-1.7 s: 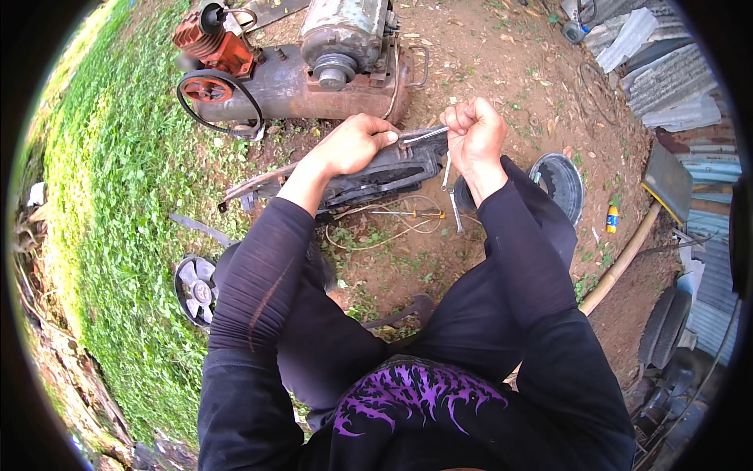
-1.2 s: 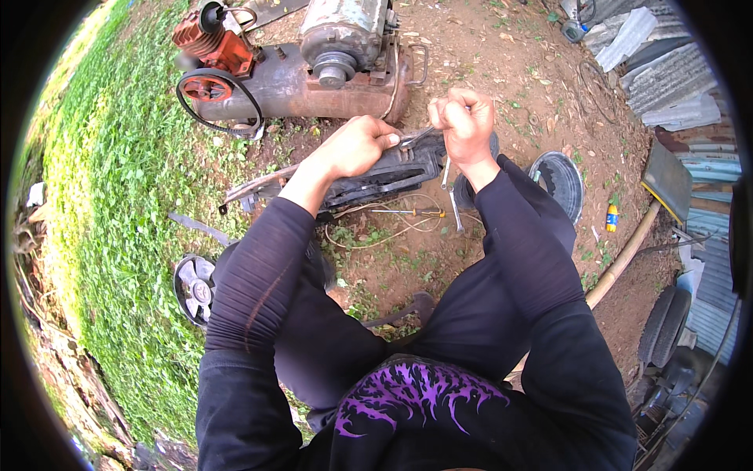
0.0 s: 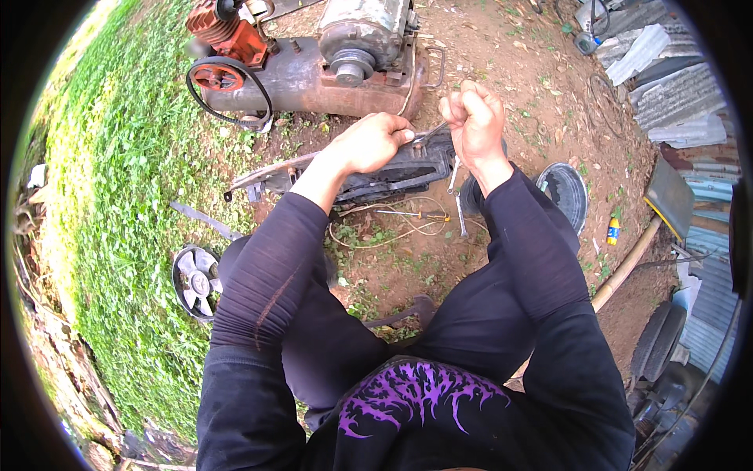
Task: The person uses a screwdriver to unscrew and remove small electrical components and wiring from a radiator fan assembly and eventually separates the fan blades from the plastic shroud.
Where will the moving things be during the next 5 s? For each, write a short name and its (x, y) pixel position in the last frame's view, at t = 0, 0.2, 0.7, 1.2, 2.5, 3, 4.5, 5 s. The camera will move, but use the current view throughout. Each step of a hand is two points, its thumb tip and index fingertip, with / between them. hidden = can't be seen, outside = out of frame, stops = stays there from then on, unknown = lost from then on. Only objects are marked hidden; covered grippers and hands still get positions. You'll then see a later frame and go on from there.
large black radiator fan shroud assembly: (379, 178) (379, 176) (379, 176) (380, 175) (357, 142) stops
round five-blade fan in black ring: (198, 283) (198, 283) (198, 283) (198, 283) (198, 283) (198, 283) (204, 282) (162, 267)
silver wrench: (440, 128) (441, 125) (463, 99) (493, 117) hidden hidden (451, 159) (447, 167)
left hand: (410, 135)/(408, 135) (409, 133)/(410, 133) (411, 141)/(412, 142) (404, 138)/(393, 129) (269, 139)/(256, 135) (313, 133)/(294, 106) (225, 284)/(223, 285) (123, 290)/(120, 281)
right hand: (458, 89)/(474, 112) (469, 73)/(476, 97) (506, 39)/(510, 71) (475, 69)/(480, 87) (453, 91)/(445, 66) (443, 97)/(437, 65) (448, 162)/(446, 149) (438, 170)/(436, 167)

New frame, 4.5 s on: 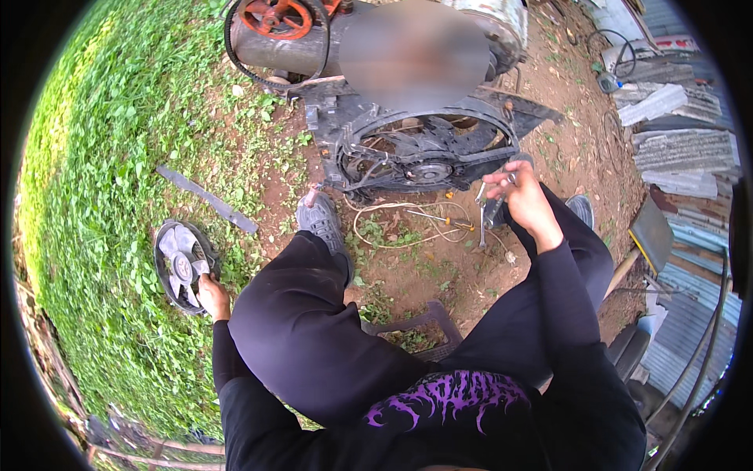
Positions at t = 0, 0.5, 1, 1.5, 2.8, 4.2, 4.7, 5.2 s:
round five-blade fan in black ring: (185, 267) (142, 252) (207, 185) (401, 257) (419, 233) (520, 245) (470, 196) (499, 75)
silver wrench: (512, 179) (508, 186) (498, 194) (488, 202) stops
screwdriver with black and yellow handle: (447, 220) (447, 220) (447, 220) (438, 220) (517, 215) (643, 162) (658, 185) (630, 132)
left hand: (212, 273)/(209, 274) (95, 285)/(91, 272) (59, 239)/(85, 207) (428, 307)/(378, 300) (426, 226)/(411, 240) (424, 207)/(441, 156) (370, 170)/(391, 152) (312, 96)/(334, 70)
right hand: (508, 181)/(508, 168) (499, 187)/(495, 183) (460, 218)/(461, 215) (462, 202)/(466, 197) (512, 218)/(524, 230) (574, 207)/(589, 166) (599, 154)/(609, 168) (595, 121)/(574, 129)

